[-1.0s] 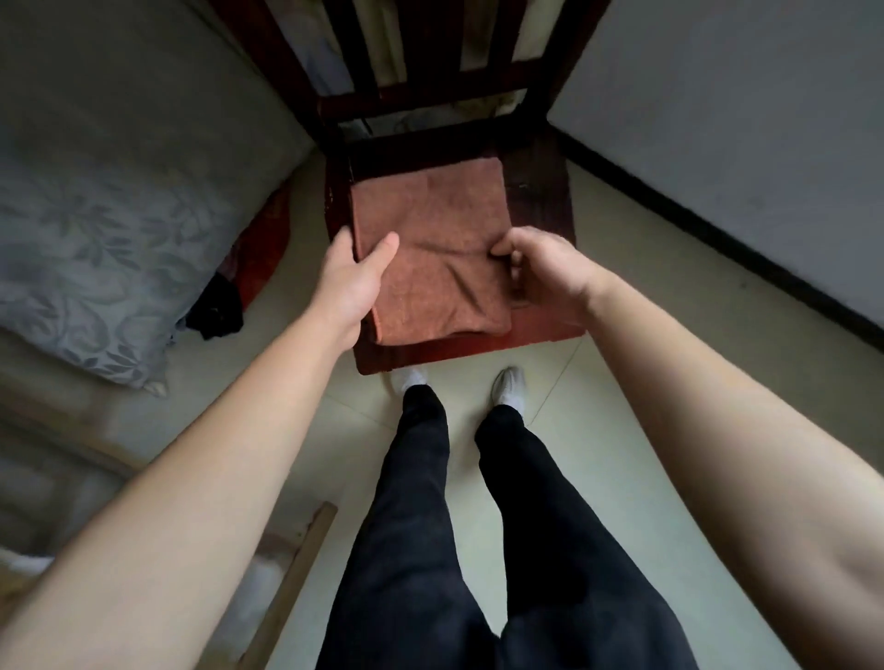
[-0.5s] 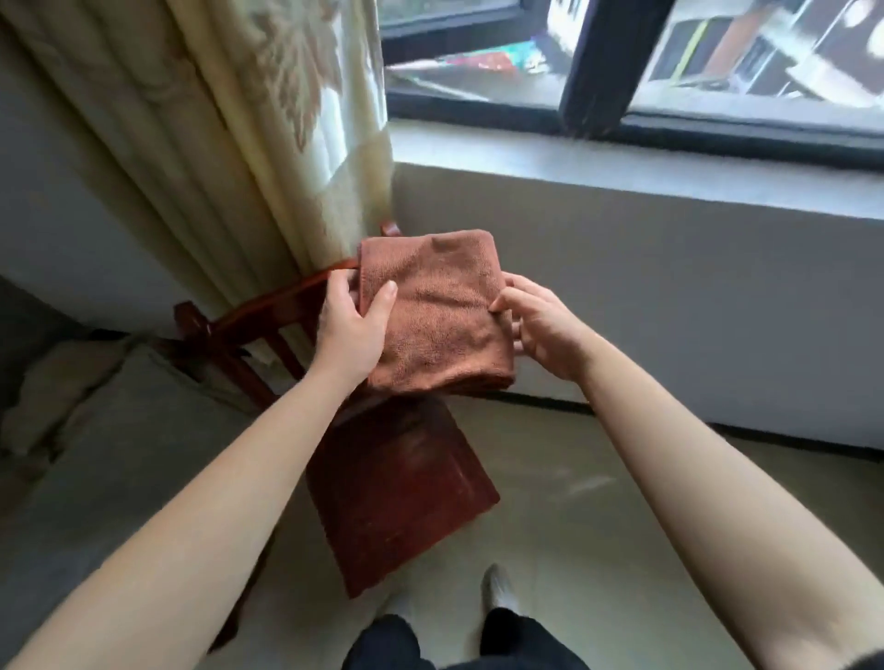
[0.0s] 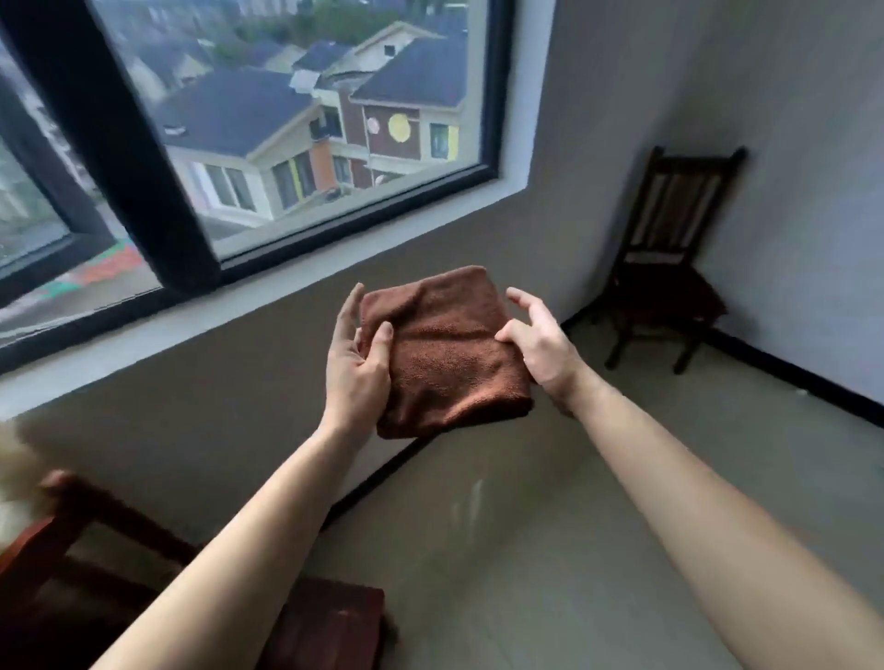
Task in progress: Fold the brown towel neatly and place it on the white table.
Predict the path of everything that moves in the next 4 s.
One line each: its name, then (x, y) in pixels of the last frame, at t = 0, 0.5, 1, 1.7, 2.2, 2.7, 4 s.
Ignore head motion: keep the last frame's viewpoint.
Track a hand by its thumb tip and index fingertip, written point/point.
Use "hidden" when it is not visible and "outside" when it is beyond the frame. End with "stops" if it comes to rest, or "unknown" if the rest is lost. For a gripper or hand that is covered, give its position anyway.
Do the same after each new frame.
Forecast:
folded brown towel: (445, 352) outside outside hidden hidden hidden hidden
left hand: (389, 324)/(366, 280) outside outside unknown
right hand: (498, 332)/(502, 292) outside unknown

